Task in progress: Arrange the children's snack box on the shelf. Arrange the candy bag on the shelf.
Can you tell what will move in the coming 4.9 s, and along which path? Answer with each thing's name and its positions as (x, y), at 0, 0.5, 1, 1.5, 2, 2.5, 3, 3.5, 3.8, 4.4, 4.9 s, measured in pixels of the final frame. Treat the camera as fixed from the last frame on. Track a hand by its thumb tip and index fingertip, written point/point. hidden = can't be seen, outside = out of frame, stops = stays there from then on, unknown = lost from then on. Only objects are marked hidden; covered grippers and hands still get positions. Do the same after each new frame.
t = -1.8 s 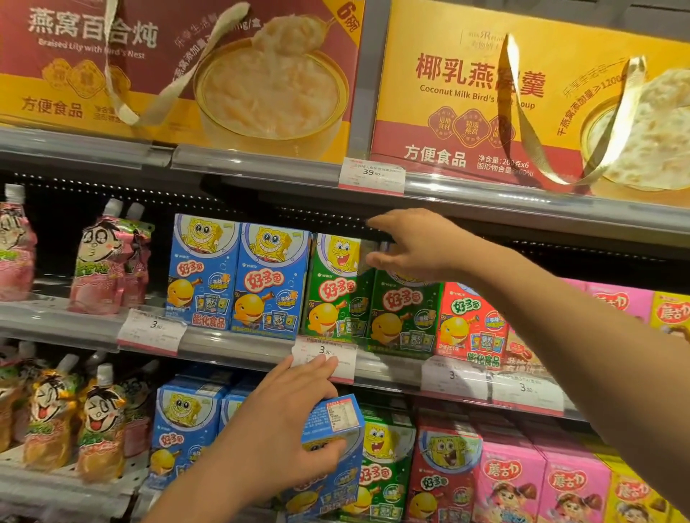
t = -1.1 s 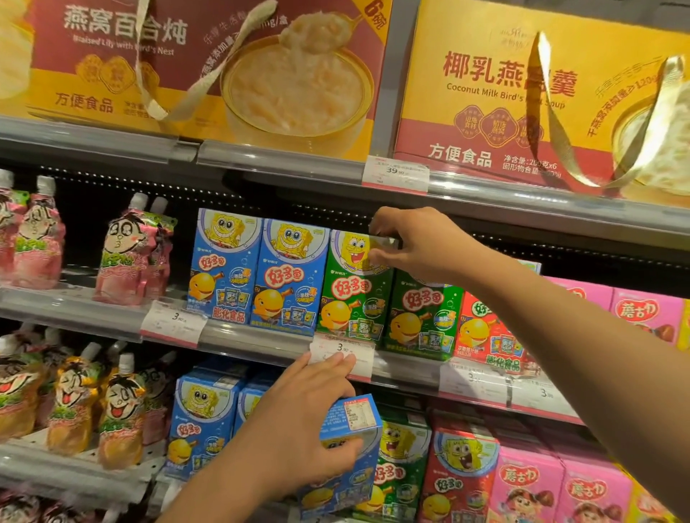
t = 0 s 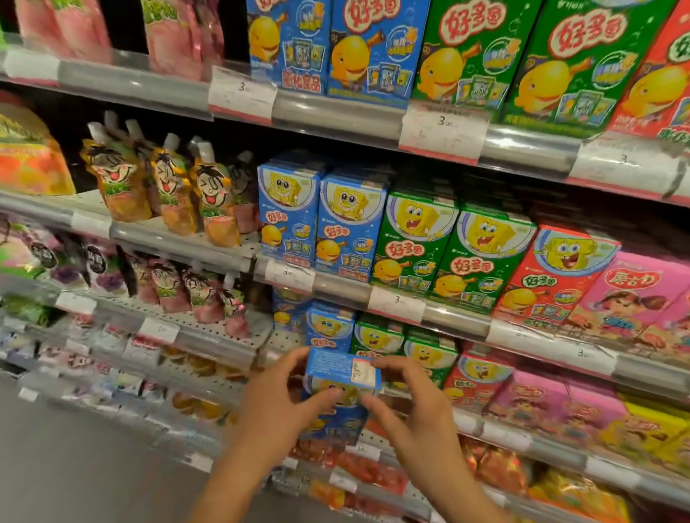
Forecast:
blue SpongeBob snack box: (340, 390) (253, 352) (277, 320) (284, 321) (286, 323) (283, 325) stops
left hand: (340, 393)/(328, 354) (250, 359)/(231, 329) (270, 320)/(252, 290) (279, 316)/(264, 288) (282, 315)/(275, 290) (269, 301)/(274, 290) (272, 309)/(269, 295) (274, 322)/(266, 297) (272, 331)/(261, 301) (346, 400)/(347, 350) (331, 458)/(336, 396)
right hand: (363, 397)/(369, 368) (327, 388)/(334, 334) (326, 372)/(336, 327) (327, 365)/(335, 324) (327, 365)/(334, 323) (328, 363)/(334, 321) (327, 368)/(334, 324) (341, 357)/(340, 327) (392, 358)/(395, 315) (396, 369)/(396, 322) (394, 373)/(396, 322)

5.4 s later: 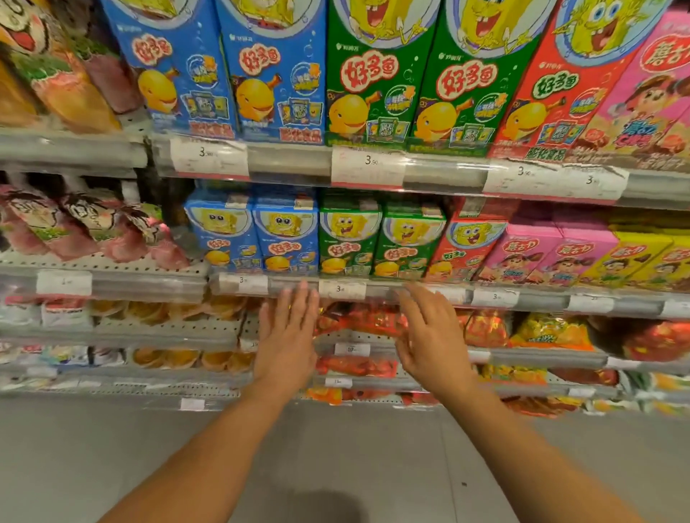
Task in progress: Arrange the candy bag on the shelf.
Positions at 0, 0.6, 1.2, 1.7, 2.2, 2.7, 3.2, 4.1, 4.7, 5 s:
red Good Luck candy bag: (329, 320) (329, 320) (310, 305) (319, 310) (343, 346) (398, 325) (400, 328) (399, 322) (408, 351) (376, 402)
yellow orange peel candy bag: (552, 331) (552, 331) (552, 331) (552, 331) (552, 331) (552, 326) (552, 300) (574, 340) (487, 411) (445, 414)
left hand: (315, 346)/(307, 290) (314, 322)/(275, 301) (312, 314)/(267, 301) (301, 304)/(286, 307) (304, 343)/(310, 340) (359, 318)/(360, 318) (363, 321)/(358, 325) (360, 322)/(356, 320) (375, 331)/(375, 338) (354, 376)/(355, 380)
right hand: (404, 331)/(402, 290) (387, 320)/(405, 293) (388, 330)/(404, 297) (388, 336)/(402, 298) (388, 339)/(400, 299) (531, 345)/(544, 336) (531, 316)/(572, 319) (560, 347)/(590, 353) (483, 434)/(506, 427) (447, 442)/(464, 431)

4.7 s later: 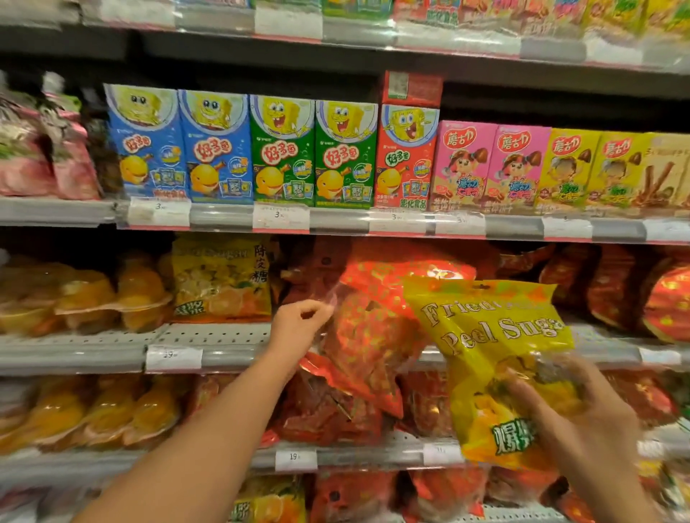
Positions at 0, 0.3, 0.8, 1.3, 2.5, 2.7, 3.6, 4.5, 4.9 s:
red Good Luck candy bag: (379, 329) (342, 399) (170, 381) (37, 407) (456, 342) (499, 350) (558, 289) (534, 281) (534, 281)
yellow orange peel candy bag: (501, 367) (440, 373) (300, 303) (238, 280) stops
left hand: (333, 306)/(333, 317) (304, 361)/(306, 364) (88, 412)/(92, 422) outside (394, 346)/(398, 336) (393, 343)/(385, 309) (399, 370)/(391, 328) stops
right hand: (504, 384)/(534, 367) (451, 395)/(470, 365) (291, 308)/(318, 305) (207, 304)/(260, 295) (475, 379)/(488, 362) (520, 385)/(533, 361) (569, 287)/(588, 289) (577, 308)/(589, 298) (544, 408)/(576, 407)

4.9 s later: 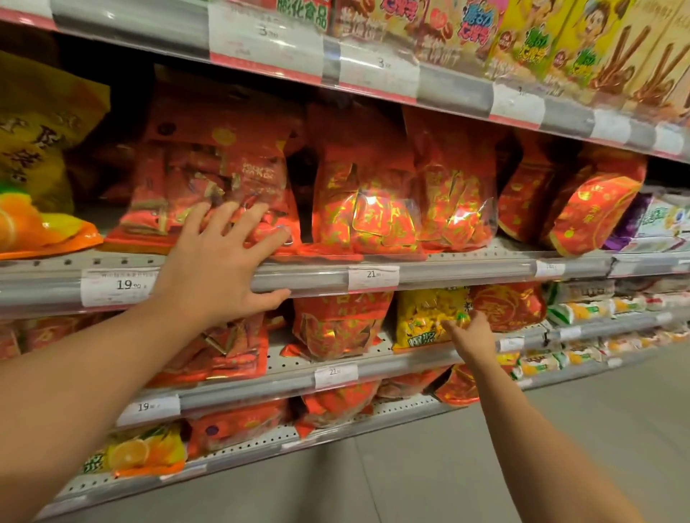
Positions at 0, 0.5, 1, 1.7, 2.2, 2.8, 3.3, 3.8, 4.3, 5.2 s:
yellow orange peel candy bag: (429, 318) (422, 318) (443, 316) (457, 387) (408, 406) (146, 419) (36, 471) outside outside outside
red Good Luck candy bag: (32, 336) (32, 336) (32, 336) (32, 336) (32, 336) (32, 336) (32, 336) (32, 336) (17, 325) (82, 344)
left hand: (282, 292)/(275, 235) (282, 292)/(275, 235) (283, 293)/(271, 242) (282, 292)/(264, 254) (268, 296)/(274, 241) (147, 447)/(155, 393) (40, 492)/(58, 445) outside outside outside
right hand: (442, 321)/(469, 318) (424, 318)/(452, 325) (436, 310)/(456, 328) (443, 400)/(467, 408) (402, 424)/(411, 409) (179, 443)/(187, 420) (117, 481)/(123, 432) (7, 358)/(67, 355) (19, 363)/(71, 354) (102, 334)/(126, 354)

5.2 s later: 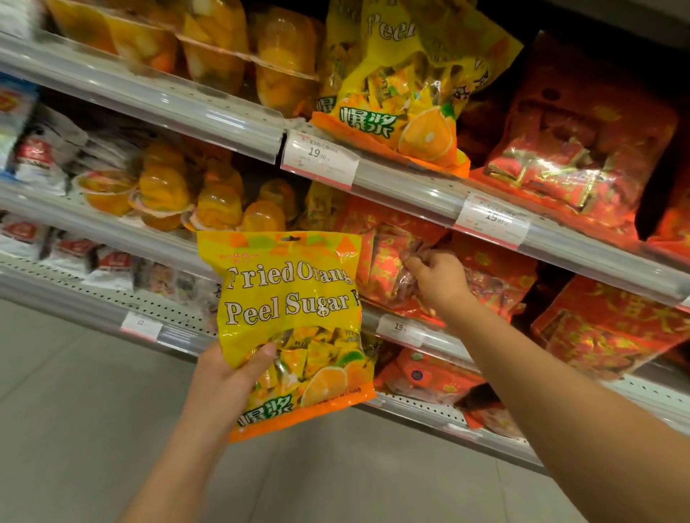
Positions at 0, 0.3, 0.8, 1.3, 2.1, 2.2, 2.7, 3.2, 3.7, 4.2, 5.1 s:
yellow orange peel candy bag: (293, 329) (289, 341) (288, 356) (278, 292) (314, 235) (306, 233) (295, 228) (309, 252) stops
red Good Luck candy bag: (386, 257) (432, 295) (442, 365) (497, 364) (555, 392) (552, 395) (614, 417) outside outside outside outside
left hand: (273, 345)/(276, 327) (264, 349)/(266, 328) (293, 359)/(282, 335) (309, 314)/(301, 296) (354, 201)/(338, 207) (348, 204)/(318, 205) (390, 277)/(386, 246) (535, 393)/(558, 377) (568, 402)/(590, 332) (565, 398)/(589, 331) (563, 397)/(590, 333)
right hand: (403, 255)/(412, 278) (466, 299)/(478, 332) (473, 394)/(470, 419) (513, 389)/(498, 386) (556, 409)/(534, 400) (551, 408)/(537, 404) (588, 422)/(576, 417) outside/(652, 457) outside outside outside

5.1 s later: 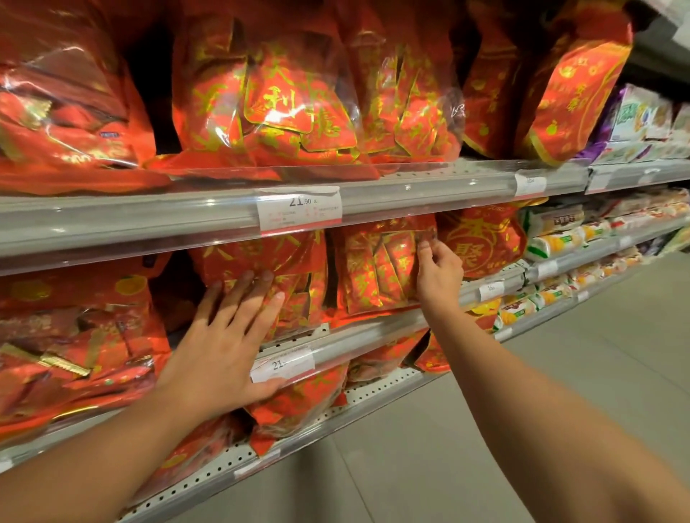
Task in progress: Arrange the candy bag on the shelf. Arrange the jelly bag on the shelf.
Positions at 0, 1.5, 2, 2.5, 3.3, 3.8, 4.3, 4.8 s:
red Good Luck candy bag: (383, 267) (326, 275) (326, 275) (326, 275) (326, 275) hidden hidden hidden
left hand: (282, 383)/(273, 291) (282, 385)/(273, 292) (279, 372)/(274, 300) outside unknown
right hand: (426, 242)/(423, 262) (371, 315)/(369, 282) (243, 295)/(236, 195) (228, 308)/(222, 196) unknown

